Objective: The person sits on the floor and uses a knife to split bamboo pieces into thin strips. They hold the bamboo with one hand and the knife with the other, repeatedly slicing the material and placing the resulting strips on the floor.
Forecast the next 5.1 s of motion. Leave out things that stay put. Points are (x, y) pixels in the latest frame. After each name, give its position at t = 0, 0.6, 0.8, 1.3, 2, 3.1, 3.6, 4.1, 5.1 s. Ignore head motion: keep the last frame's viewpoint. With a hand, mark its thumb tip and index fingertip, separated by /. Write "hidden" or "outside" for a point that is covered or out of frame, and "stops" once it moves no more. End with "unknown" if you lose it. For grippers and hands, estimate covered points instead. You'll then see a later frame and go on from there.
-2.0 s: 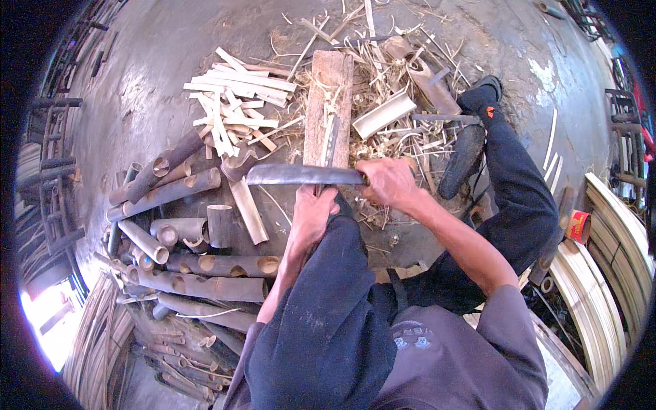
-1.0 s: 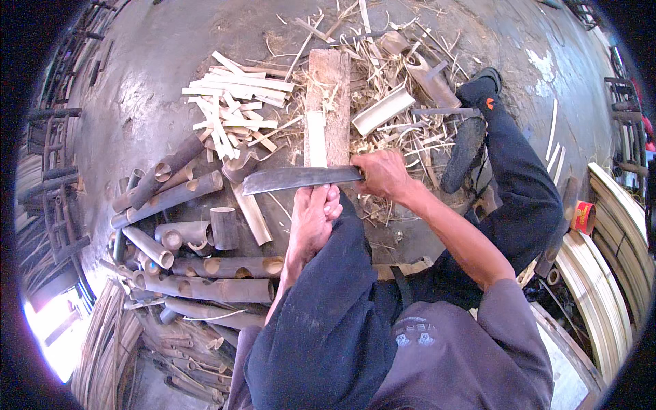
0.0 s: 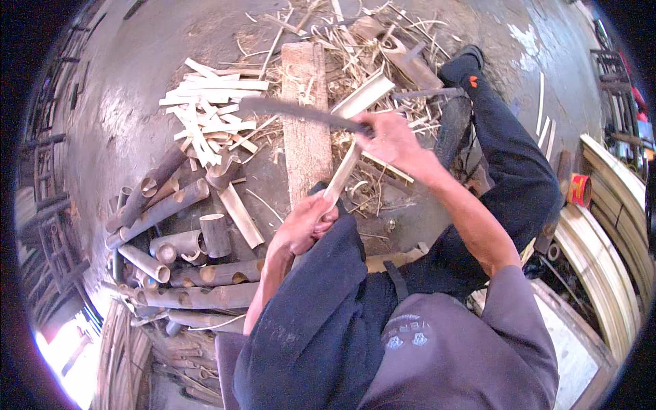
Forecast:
long knife with dark handle: (308, 115) (305, 152) (291, 167) (294, 170) (371, 123) (328, 120) (324, 121) (329, 125) (307, 110)
short flat bamboo strip: (341, 176) (292, 136) (295, 137) (316, 140) (279, 121) (320, 143) (329, 142) (333, 141) (324, 138)
left hand: (325, 201)/(338, 198) (307, 163)/(307, 161) (311, 175)/(311, 171) (331, 178)/(333, 173) (279, 118)/(275, 104) (330, 142)/(324, 137) (336, 151)/(329, 137) (339, 150)/(330, 135) (332, 149)/(323, 131)
right hand: (358, 137)/(355, 124) (354, 168)/(351, 154) (348, 165)/(347, 154) (355, 174)/(344, 155) (384, 154)/(384, 137) (355, 150)/(343, 144) (351, 149)/(346, 172) (353, 150)/(340, 162) (337, 157)/(331, 142)

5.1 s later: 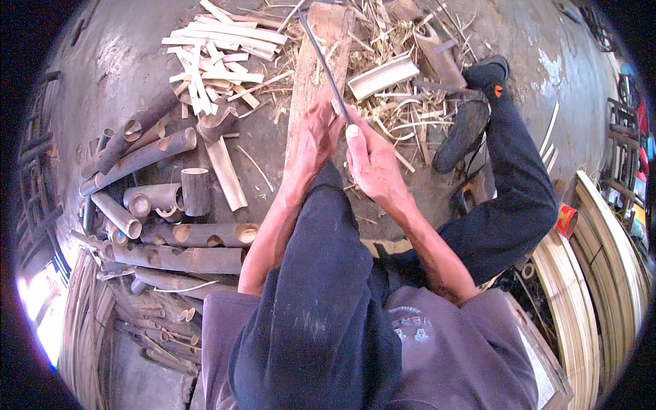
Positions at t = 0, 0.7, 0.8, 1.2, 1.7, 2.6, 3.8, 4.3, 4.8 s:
long knife with dark handle: (328, 74) (312, 101) (305, 99) (331, 119) (334, 122) (339, 126) (340, 96) stops
short flat bamboo strip: (336, 108) (326, 127) (325, 132) (317, 125) (308, 131) (300, 120) (335, 118) stops
left hand: (342, 122)/(337, 101) (310, 118)/(315, 129) (311, 120)/(316, 131) (296, 132)/(300, 141) (285, 143)/(290, 149) (263, 118)/(271, 106) (341, 128)/(339, 107) stops
right hand: (352, 131)/(345, 114) (340, 141)/(342, 128) (336, 146)/(336, 147) (346, 146)/(348, 157) (341, 163)/(341, 177) (359, 157)/(352, 169) (362, 132)/(346, 147) (360, 132)/(346, 145) (358, 134)/(345, 124)

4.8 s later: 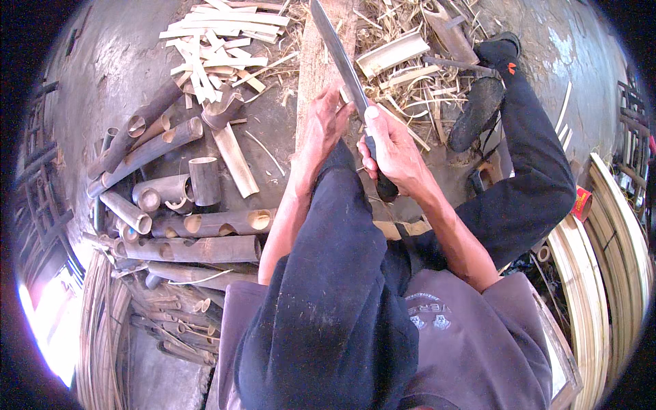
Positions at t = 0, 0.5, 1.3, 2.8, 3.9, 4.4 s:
long knife with dark handle: (346, 74) (343, 66) (331, 56) (357, 91) (368, 104) (348, 105)
short flat bamboo strip: (345, 95) (345, 94) (342, 92) (355, 80) (391, 72) (364, 74)
left hand: (350, 106)/(347, 83) (351, 104)/(346, 86) (348, 97)/(344, 84) (376, 81)/(360, 58) (398, 77)/(388, 74) (387, 65)/(368, 66)
right hand: (370, 111)/(355, 102) (367, 112)/(354, 101) (362, 113)/(354, 93) (358, 116)/(359, 106) (382, 122)/(384, 117) (367, 129)/(370, 128)

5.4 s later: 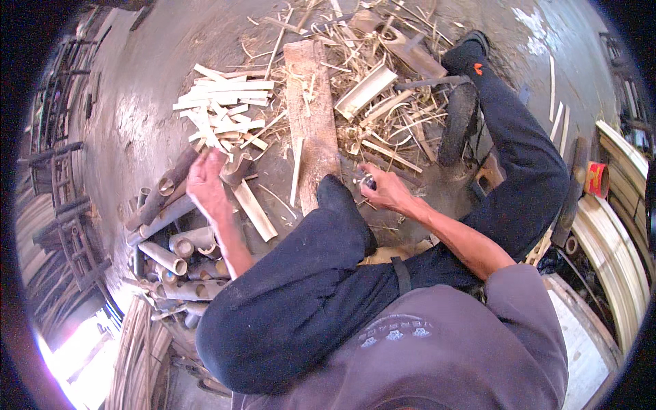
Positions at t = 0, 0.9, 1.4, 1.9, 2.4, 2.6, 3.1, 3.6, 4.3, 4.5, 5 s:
long knife with dark handle: (343, 169) (305, 154) (330, 149) (332, 154) (333, 135) (333, 150) (318, 161) (331, 164) (339, 154) (343, 154) (347, 153)
short flat bamboo strip: hidden (294, 143) (291, 146) (294, 144) (309, 138) (309, 150) stops
narrow pale bamboo strip: (296, 171) (296, 171) (296, 171) (296, 171) (308, 170) (313, 170) hidden hidden hidden hidden hidden
left hand: (211, 155)/(210, 150) (271, 151)/(277, 160) (276, 152)/(283, 159) (280, 148)/(284, 155) (312, 149)/(318, 152) (299, 160)/(315, 167) (289, 162)/(300, 165) (290, 156)/(303, 158) (288, 156)/(302, 160) (291, 154)/(305, 158) (291, 160)/(303, 162)
right hand: (366, 187)/(362, 168) (333, 181)/(338, 180) (341, 168)/(348, 172) (347, 170)/(354, 175) (361, 164)/(369, 171) (356, 171)/(369, 176) (344, 181)/(354, 185) (348, 176)/(356, 180) (354, 172)/(362, 178) (358, 172)/(364, 178) (366, 172)/(373, 177)

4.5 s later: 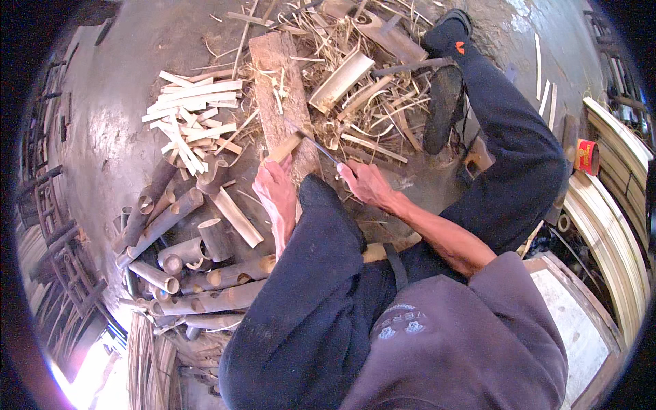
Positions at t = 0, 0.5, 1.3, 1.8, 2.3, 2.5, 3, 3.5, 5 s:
long knife with dark handle: (323, 151) (327, 148) (336, 147) (332, 143) (311, 159) (311, 162) (318, 137) (348, 50) (300, 130)
short flat bamboo strip: (282, 151) (284, 150) (288, 158) (259, 153) (276, 154) (280, 150) (255, 140) (245, 183) (289, 149)
left hand: (268, 158)/(283, 160) (269, 164)/(281, 165) (291, 173)/(279, 162) (246, 156)/(247, 150) (260, 164)/(267, 159) (261, 161)/(270, 154) (272, 148)/(270, 149) (274, 211)/(264, 181) (302, 150)/(297, 146)
right hand: (340, 169)/(347, 174) (348, 167)/(357, 171) (354, 163)/(365, 165) (352, 167)/(365, 172) (329, 178)/(335, 178) (333, 183)/(341, 186) (343, 168)/(353, 159) (373, 86)/(383, 84) (326, 152)/(317, 162)

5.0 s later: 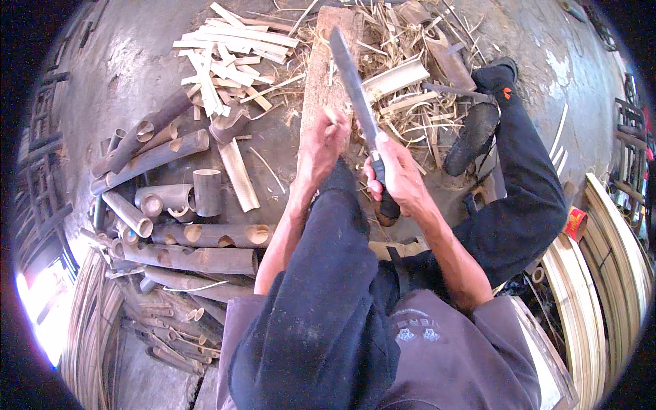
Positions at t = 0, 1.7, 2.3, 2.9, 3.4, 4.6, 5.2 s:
long knife with dark handle: (359, 105) (355, 104) (356, 103) (342, 87) (336, 80) (332, 87) (362, 91)
short flat bamboo strip: (332, 120) (352, 123) (354, 120) (353, 120) (348, 113) (278, 146) (371, 82)
left hand: (345, 126)/(341, 121) (358, 132)/(351, 119) (361, 132)/(356, 118) (357, 131)/(358, 115) (352, 130)/(351, 112) (294, 140)/(281, 124) (386, 84)/(379, 78)
right hand: (379, 134)/(360, 142) (380, 133)/(361, 138) (381, 131)/(363, 132) (372, 141)/(364, 126) (366, 139)/(358, 120) (358, 137)/(363, 110) (367, 122)/(365, 119)

